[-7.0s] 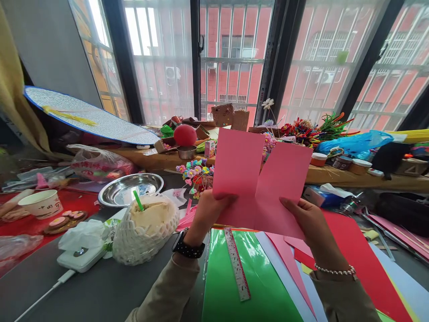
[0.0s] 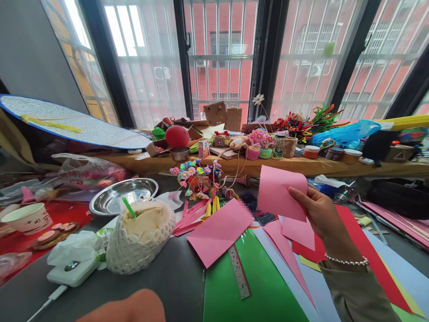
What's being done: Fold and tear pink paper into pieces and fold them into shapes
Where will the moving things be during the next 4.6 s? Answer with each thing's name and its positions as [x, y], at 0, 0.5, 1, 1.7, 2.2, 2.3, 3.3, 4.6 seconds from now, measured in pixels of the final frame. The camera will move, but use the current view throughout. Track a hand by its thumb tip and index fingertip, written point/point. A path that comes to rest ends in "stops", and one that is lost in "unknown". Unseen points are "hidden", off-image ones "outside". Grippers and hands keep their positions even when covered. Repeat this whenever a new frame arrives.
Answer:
pink paper sheet: [282, 192] [282, 194] [269, 197] [272, 202] [268, 192] [261, 199] [261, 222] [268, 220]
right hand: [292, 191]/[289, 185] [290, 191]/[287, 188] [280, 203]/[277, 201] [280, 197]/[278, 196] [288, 197]/[283, 188] [287, 201]/[275, 185] [265, 205]/[257, 197] [267, 206]/[267, 197]

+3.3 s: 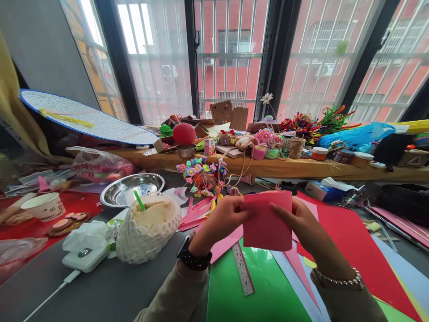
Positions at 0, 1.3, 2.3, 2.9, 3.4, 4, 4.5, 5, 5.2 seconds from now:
pink paper sheet: [267, 220] [275, 218] [278, 227] [279, 226] [271, 227] [267, 245] [272, 256] [267, 245] [269, 250]
left hand: [261, 210]/[264, 211] [256, 208]/[256, 211] [257, 209]/[257, 214] [258, 210]/[256, 215] [251, 207]/[249, 214] [256, 215]/[258, 216] [258, 217]/[262, 219] [258, 210]/[260, 213] [256, 210]/[259, 213]
right hand: [272, 203]/[264, 195] [275, 204]/[274, 196] [284, 201]/[281, 205] [285, 202]/[281, 205] [287, 200]/[285, 203] [271, 210]/[271, 215] [275, 210]/[272, 212] [273, 209]/[270, 210] [274, 206]/[272, 212]

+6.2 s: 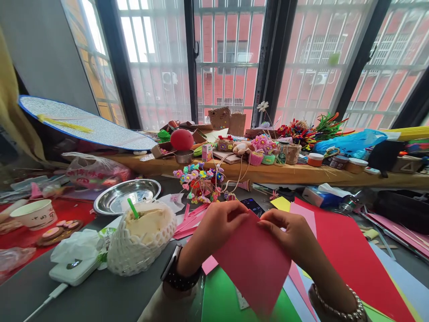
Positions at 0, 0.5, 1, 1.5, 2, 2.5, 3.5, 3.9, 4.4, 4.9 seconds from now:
pink paper sheet: [257, 262] [246, 261] [249, 254] [242, 223] [247, 235] [243, 228] [255, 231] [259, 235] [255, 220] [261, 231]
left hand: [248, 216]/[253, 218] [246, 215]/[252, 219] [248, 219]/[252, 223] [239, 209]/[242, 212] [244, 218]/[248, 221] [235, 207]/[237, 209] [237, 220]/[239, 223] [252, 224]/[254, 223] [242, 215]/[243, 215] [253, 224]/[257, 224]
right hand: [259, 221]/[260, 229] [254, 222]/[252, 225] [253, 223]/[253, 230] [261, 212]/[261, 218] [257, 222]/[252, 222] [265, 215]/[262, 218] [265, 224]/[262, 227] [263, 226]/[260, 228] [288, 210]/[284, 211] [265, 226]/[262, 227]

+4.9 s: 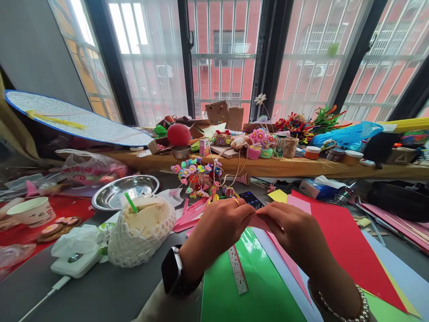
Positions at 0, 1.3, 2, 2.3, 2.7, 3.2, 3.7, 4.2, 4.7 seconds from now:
pink paper sheet: [257, 222] [252, 227] [269, 198] [271, 205] [257, 204] [259, 189] [255, 180] [248, 183] [236, 178]
left hand: [250, 215]/[253, 215] [242, 216]/[249, 218] [249, 200]/[247, 204] [248, 203]/[247, 209] [239, 196]/[239, 198] [243, 195]/[237, 185] [250, 200]/[249, 209] [246, 204]/[243, 220] [239, 202]/[235, 217]
right hand: [262, 216]/[259, 218] [267, 218]/[260, 220] [292, 190]/[287, 188] [281, 198]/[277, 195] [281, 197]/[280, 202] [271, 198]/[275, 205] [263, 202]/[262, 206] [255, 208]/[254, 210] [264, 202]/[262, 203]

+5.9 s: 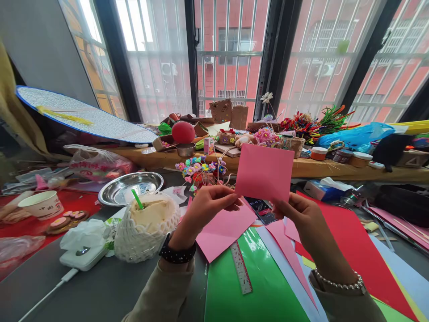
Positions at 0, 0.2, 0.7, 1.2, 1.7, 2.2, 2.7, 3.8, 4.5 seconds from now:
pink paper sheet: [264, 174] [265, 175] [261, 178] [255, 174] [247, 167] [258, 172] [275, 176] [258, 169] [257, 201]
left hand: [240, 195]/[241, 200] [230, 188]/[231, 190] [251, 197]/[252, 201] [246, 194]/[246, 199] [240, 189]/[241, 193] [247, 193]/[247, 198] [256, 199]/[257, 200] [249, 191]/[248, 193] [234, 190]/[232, 182]
right hand: [274, 200]/[275, 209] [276, 199]/[277, 207] [270, 204]/[269, 211] [271, 203]/[272, 210] [284, 195]/[281, 196] [280, 199]/[278, 201] [275, 201]/[277, 214] [292, 192]/[288, 192] [271, 219]/[272, 225]

